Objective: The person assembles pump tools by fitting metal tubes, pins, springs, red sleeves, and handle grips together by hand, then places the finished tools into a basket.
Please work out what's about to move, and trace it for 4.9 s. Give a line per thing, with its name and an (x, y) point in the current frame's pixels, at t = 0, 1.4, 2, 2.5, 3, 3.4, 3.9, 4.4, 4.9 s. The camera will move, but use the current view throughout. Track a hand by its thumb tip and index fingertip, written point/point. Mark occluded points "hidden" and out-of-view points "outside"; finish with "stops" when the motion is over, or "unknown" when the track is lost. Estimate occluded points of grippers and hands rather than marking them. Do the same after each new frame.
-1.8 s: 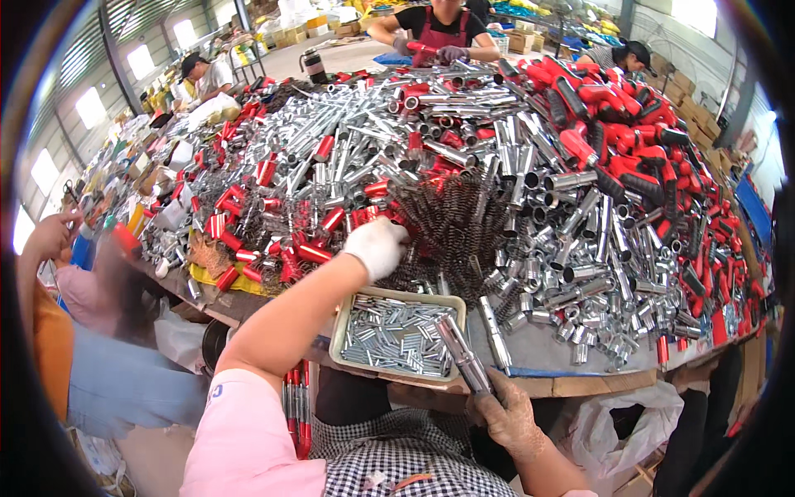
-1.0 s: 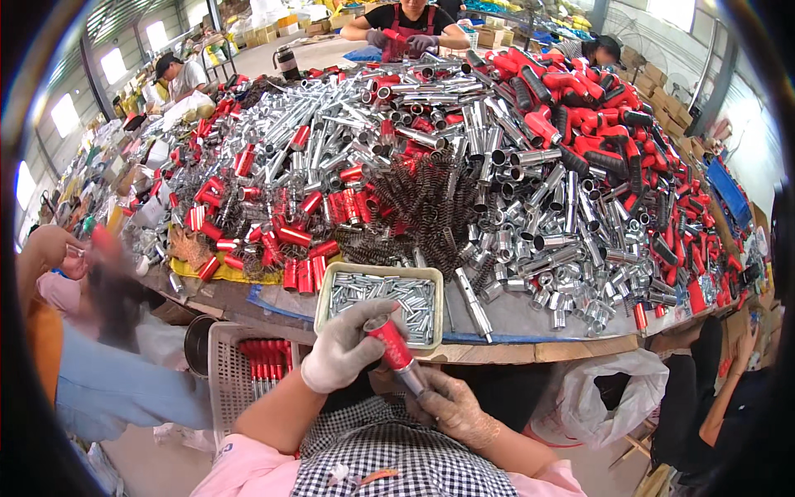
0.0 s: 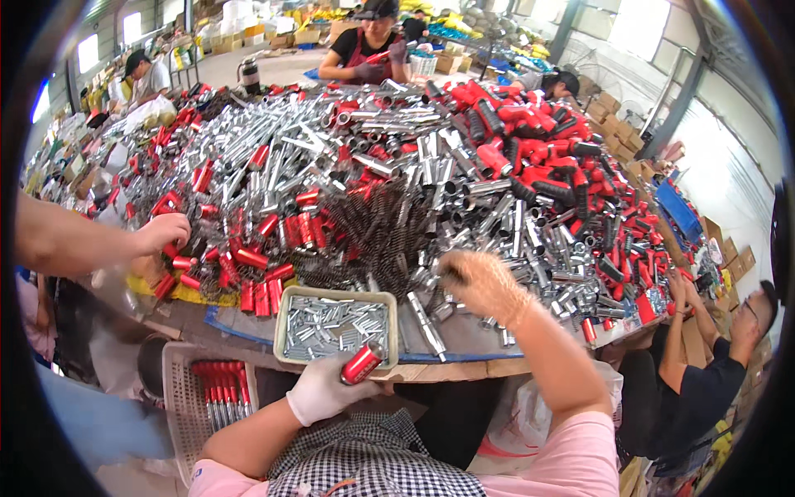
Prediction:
chrome metal tube: hidden hidden (292, 392) (290, 369) (288, 342) (288, 318) (292, 321) (296, 325) (296, 351)
red cylindrical sleeve: (361, 364) (360, 368) (362, 391) (383, 426) (385, 431) (373, 380) (382, 407) (393, 389) (378, 403)
red and black handle grip: hidden (511, 302) (479, 389) (457, 411) (452, 419) (418, 429) (459, 393) (436, 424) (440, 403)
chrome threaded collar: (452, 271) (500, 268) (439, 382) (413, 425) (413, 432) (393, 394) hidden hidden hidden
left hand: (377, 389)/(364, 371) (358, 383)/(345, 369) (342, 398)/(332, 389) (364, 456)/(356, 437) (366, 455)/(357, 437) (338, 357)/(333, 351) (356, 422)/(355, 404) (355, 373)/(356, 358) (353, 426)/(347, 415)
right hand: (448, 278)/(446, 269) (523, 283)/(495, 272) (466, 405)/(452, 375) (449, 426)/(431, 414) (438, 441)/(415, 430) (415, 413)/(382, 395) (434, 416)/(420, 395) (414, 424)/(412, 383) (431, 415)/(414, 395)

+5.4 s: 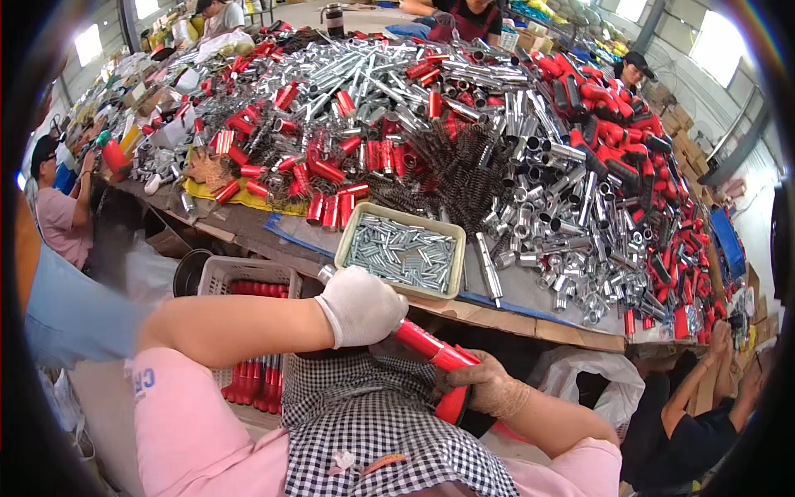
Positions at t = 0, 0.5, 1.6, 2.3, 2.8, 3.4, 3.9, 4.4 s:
chrome metal tube: (348, 288) (291, 234) (352, 339) (415, 336) (435, 338) (421, 358) (412, 367) (408, 353)
red cylindrical sleeve: (419, 339) (347, 295) hidden hidden hidden hidden hidden hidden
red and black handle grip: (457, 379) (391, 335) (284, 358) hidden hidden hidden hidden hidden
chrome end cap: hidden hidden hidden hidden hidden (461, 326) (445, 346) (468, 329)
left hand: (382, 320)/(375, 314) (288, 202)/(295, 234) (343, 364)/(346, 370) (418, 352)/(428, 327) (444, 359)/(438, 338) (424, 387)/(421, 371) (422, 392)/(411, 377) (420, 367)/(422, 349)
right hand: (452, 373)/(442, 354) (383, 338)/(375, 302) (379, 172)/(383, 167) (435, 340)/(417, 317) (504, 278)/(490, 247) (471, 351)/(449, 339) (423, 372)/(420, 319) (458, 344)/(445, 304)

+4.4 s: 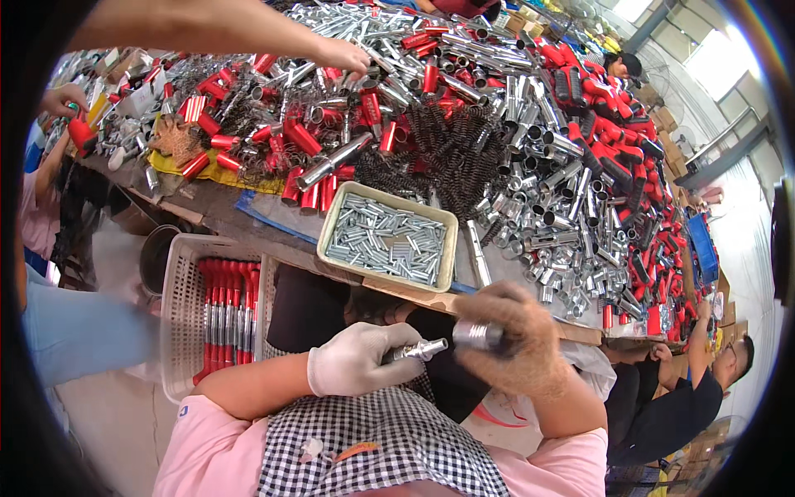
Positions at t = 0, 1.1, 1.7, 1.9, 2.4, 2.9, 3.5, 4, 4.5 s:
chrome metal tube: (405, 354) (400, 369) (396, 368) (393, 367) (402, 381) (394, 370) (372, 318) hidden hidden
chrome end cap: (476, 335) (426, 362) (426, 361) (424, 359) (436, 375) (419, 367) hidden hidden hidden
left hand: (419, 371)/(419, 349) (411, 391)/(410, 368) (409, 393)/(397, 372) (409, 393)/(395, 372) (413, 406)/(401, 384) (406, 392)/(394, 373) (391, 318)/(400, 314) (410, 333)/(419, 329) (403, 330)/(409, 323)
right hand: (463, 350)/(454, 308) (413, 370)/(417, 327) (441, 370)/(436, 307) (437, 361)/(437, 304) (441, 365)/(444, 317) (428, 381)/(417, 358) (420, 362)/(412, 352) (419, 349)/(415, 341) (403, 308)/(406, 293)

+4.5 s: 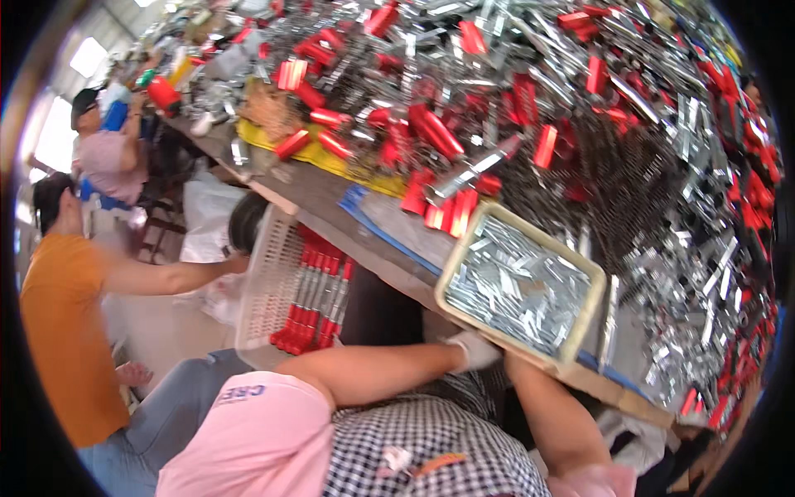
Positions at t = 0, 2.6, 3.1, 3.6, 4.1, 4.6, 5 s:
chrome metal tube: hidden (309, 334) (327, 310) (333, 294) hidden hidden hidden
red cylindrical sleeve: hidden (367, 358) (332, 284) hidden hidden hidden hidden
red and black handle grip: hidden (424, 405) (334, 259) hidden hidden hidden hidden
chrome metal tube: (472, 170) (472, 170) (472, 170) (472, 170) (472, 170) (523, 247) (514, 403)
left hand: (495, 349)/(503, 340) (291, 304)/(286, 287) (332, 326)/(323, 325) (338, 315)/(334, 297) (445, 219)/(435, 188) (462, 237)/(467, 212) (481, 415)/(479, 385)
right hand: (502, 325)/(510, 308) (420, 396)/(399, 351) (392, 363)/(390, 353) (389, 380)/(400, 355) (438, 389)/(440, 348) (570, 312)/(638, 245) (526, 429)/(535, 387)

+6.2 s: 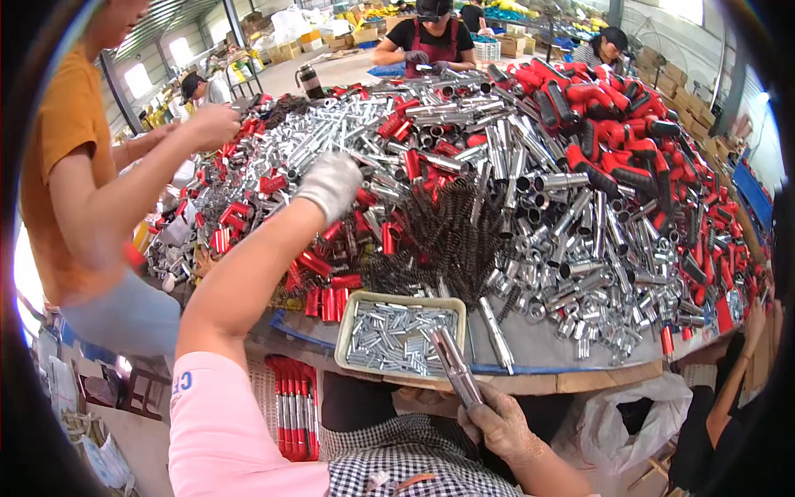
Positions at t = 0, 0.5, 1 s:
chrome metal tube: (456, 370) (416, 406) (413, 422)
red cylindrical sleeve: hidden (378, 355) (425, 365)
left hand: (349, 187)/(350, 183) (381, 367)/(387, 338) (412, 384)/(444, 385)
right hand: (473, 406)/(458, 394) (432, 434)/(420, 424) (431, 435)/(430, 426)

